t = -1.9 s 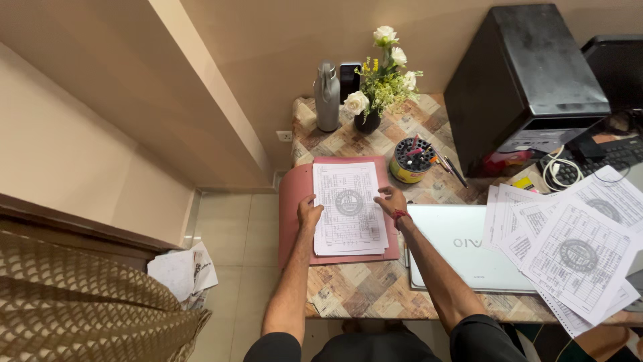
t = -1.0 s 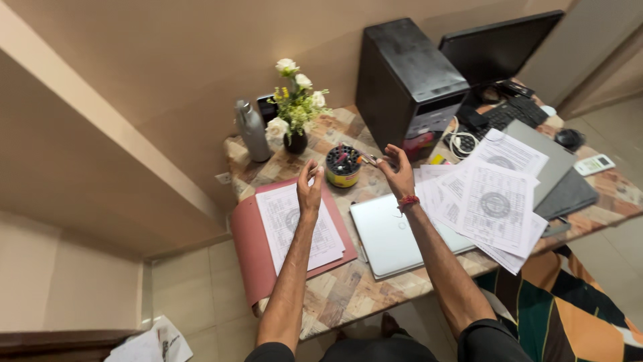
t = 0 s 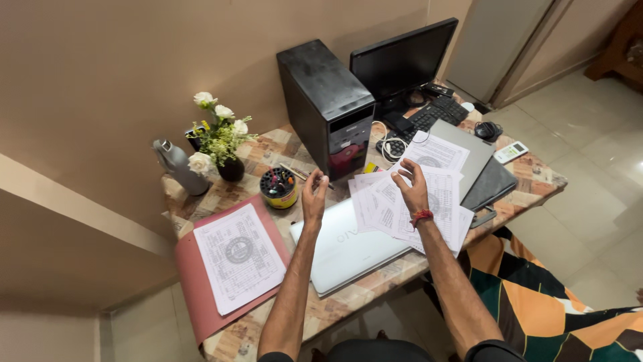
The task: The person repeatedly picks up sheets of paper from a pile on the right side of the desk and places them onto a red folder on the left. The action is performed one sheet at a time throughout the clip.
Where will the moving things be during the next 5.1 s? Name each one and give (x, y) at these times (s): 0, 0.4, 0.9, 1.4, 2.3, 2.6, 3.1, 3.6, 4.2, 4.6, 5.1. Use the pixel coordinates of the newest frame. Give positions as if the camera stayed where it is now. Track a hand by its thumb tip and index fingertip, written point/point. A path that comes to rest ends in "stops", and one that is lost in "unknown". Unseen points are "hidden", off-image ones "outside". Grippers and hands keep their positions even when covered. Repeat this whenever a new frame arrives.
printed sheet with table and round seal: (430, 204) (430, 204) (430, 204) (430, 204) (429, 200) (428, 205) (429, 206) (429, 203) (432, 195) (433, 180) (419, 178)
left hand: (325, 179)/(320, 170) (360, 171)/(351, 162) (388, 171)/(379, 162) (399, 165)/(393, 154) (407, 179)/(398, 173) (410, 193)/(396, 192) (405, 196)/(397, 191) (404, 193)/(400, 190) (402, 185)/(399, 184) (400, 168)/(397, 167) (386, 168)/(383, 167)
right hand: (394, 175)/(404, 161) (431, 170)/(440, 157) (457, 172)/(466, 159) (461, 165)/(473, 155) (457, 183)/(468, 175) (452, 197)/(460, 192) (454, 201)/(462, 197) (456, 196)/(461, 195) (463, 186)/(466, 187) (463, 172)/(466, 171) (446, 169)/(447, 163)

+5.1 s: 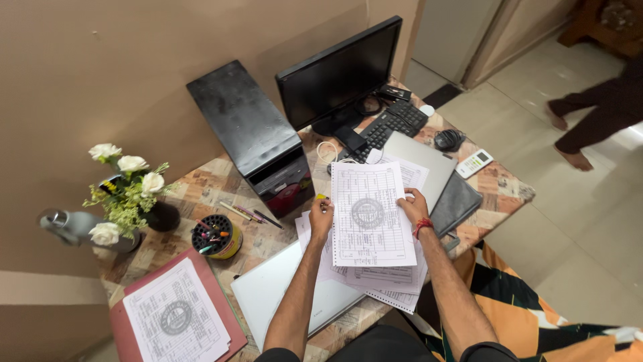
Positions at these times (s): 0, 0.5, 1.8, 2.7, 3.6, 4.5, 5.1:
printed sheet with table and round seal: (369, 214) (347, 219) (262, 259) (206, 284) (182, 301) (176, 317) (180, 315)
left hand: (332, 204)/(329, 203) (308, 216)/(307, 216) (219, 267)/(218, 266) (160, 302)/(159, 303) (137, 323)/(135, 318) (144, 333)/(133, 324) (160, 339)/(145, 329)
right hand: (398, 202)/(401, 193) (374, 204)/(375, 194) (282, 234)/(281, 224) (222, 256)/(221, 245) (205, 276)/(201, 267) (187, 306)/(191, 286) (192, 309)/(198, 284)

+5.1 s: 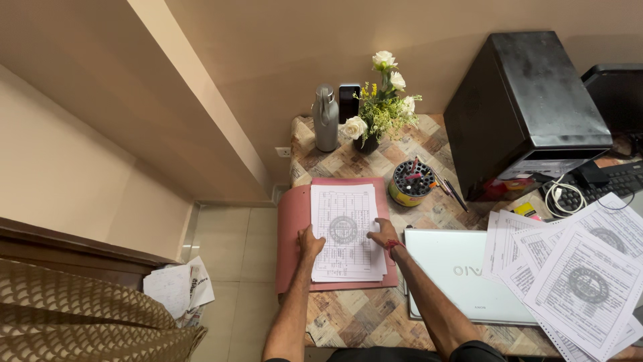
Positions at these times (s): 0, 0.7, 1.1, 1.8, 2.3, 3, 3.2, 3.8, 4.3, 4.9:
left hand: (325, 238)/(314, 222) (324, 235)/(308, 221) (321, 230)/(310, 219) (326, 209)/(320, 198) (328, 209)/(314, 194) (325, 211)/(310, 197) (323, 219)/(318, 209) (322, 236)/(317, 224) (321, 243)/(319, 232) (320, 236)/(306, 226)
right hand: (365, 234)/(374, 216) (364, 237)/(372, 214) (365, 232)/(373, 211) (364, 212)/(375, 196) (363, 208)/(374, 192) (364, 211)/(374, 195) (365, 217)/(376, 200) (367, 234)/(375, 231) (363, 241)/(374, 233) (367, 239)/(375, 225)

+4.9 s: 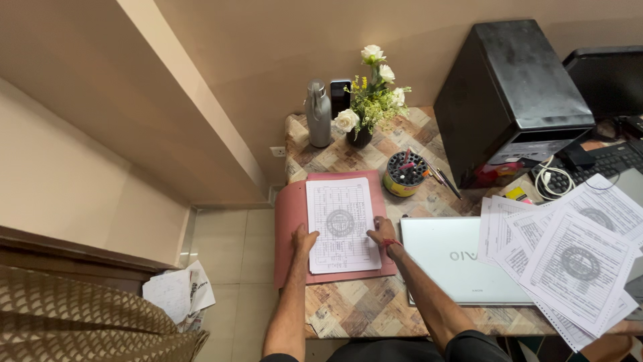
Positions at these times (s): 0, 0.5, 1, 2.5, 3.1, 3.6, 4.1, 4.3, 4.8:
left hand: (319, 230)/(305, 221) (351, 196)/(339, 178) (426, 189)/(420, 166) (591, 241)/(588, 217) (573, 243)/(571, 222) (559, 247)/(553, 230) (556, 252)/(541, 235) (557, 252)/(541, 235) (548, 250)/(544, 237)
right hand: (366, 230)/(373, 216) (406, 194)/(416, 178) (484, 203)/(504, 186) outside (642, 286)/outside (627, 287)/outside (611, 283)/(625, 280) (606, 282)/(620, 279) (613, 283)/(624, 280)

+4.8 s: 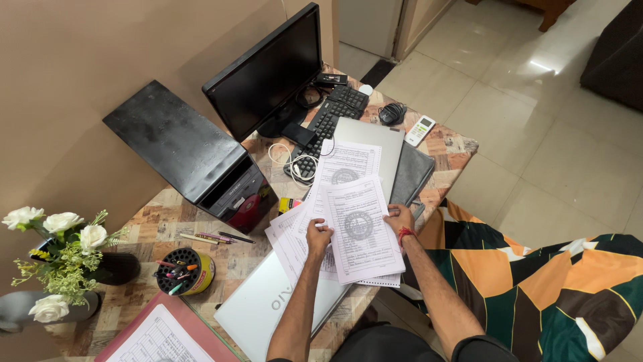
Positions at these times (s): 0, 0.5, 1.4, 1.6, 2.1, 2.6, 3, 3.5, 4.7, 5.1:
printed sheet with text and round seal: (359, 226) (356, 221) (349, 212) (342, 215) (318, 227) (285, 246) (267, 261) (232, 289) (172, 342) (156, 359)
left hand: (333, 228)/(324, 219) (323, 222)/(320, 219) (313, 215)/(310, 215) (305, 218)/(302, 218) (280, 238)/(277, 237) (250, 265)/(247, 265) (232, 281)/(229, 282) (198, 312)/(196, 314) outside outside
right hand: (382, 215)/(387, 206) (385, 212)/(390, 208) (378, 200)/(380, 198) (371, 201)/(373, 198) (344, 206)/(345, 203) (307, 218)/(308, 214) (286, 232)/(287, 227) (251, 256)/(253, 252) (192, 303)/(197, 296) (175, 316)/(178, 310)

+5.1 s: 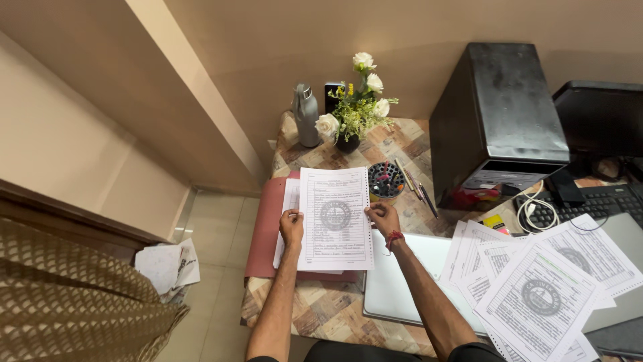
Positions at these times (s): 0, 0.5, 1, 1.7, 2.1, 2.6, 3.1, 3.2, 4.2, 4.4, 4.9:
printed sheet with text and round seal: (336, 218) (321, 220) (315, 220) (315, 223) stops
left hand: (301, 212)/(298, 210) (288, 215)/(286, 210) (284, 216)/(284, 210) (288, 221)/(287, 213) (290, 222)/(286, 214) (295, 207)/(287, 196) (328, 194)/(323, 181) (343, 195)/(339, 181) (466, 233)/(463, 214) (489, 245)/(486, 225) (516, 264)/(514, 245)
right hand: (366, 209)/(368, 207) (352, 216)/(352, 209) (345, 217)/(345, 212) (340, 223)/(343, 217) (336, 225)/(345, 216) (341, 213)/(350, 202) (376, 201)/(384, 191) (389, 204)/(397, 194) (526, 261)/(541, 252) (549, 274)/(564, 265) (575, 298)/(591, 291)

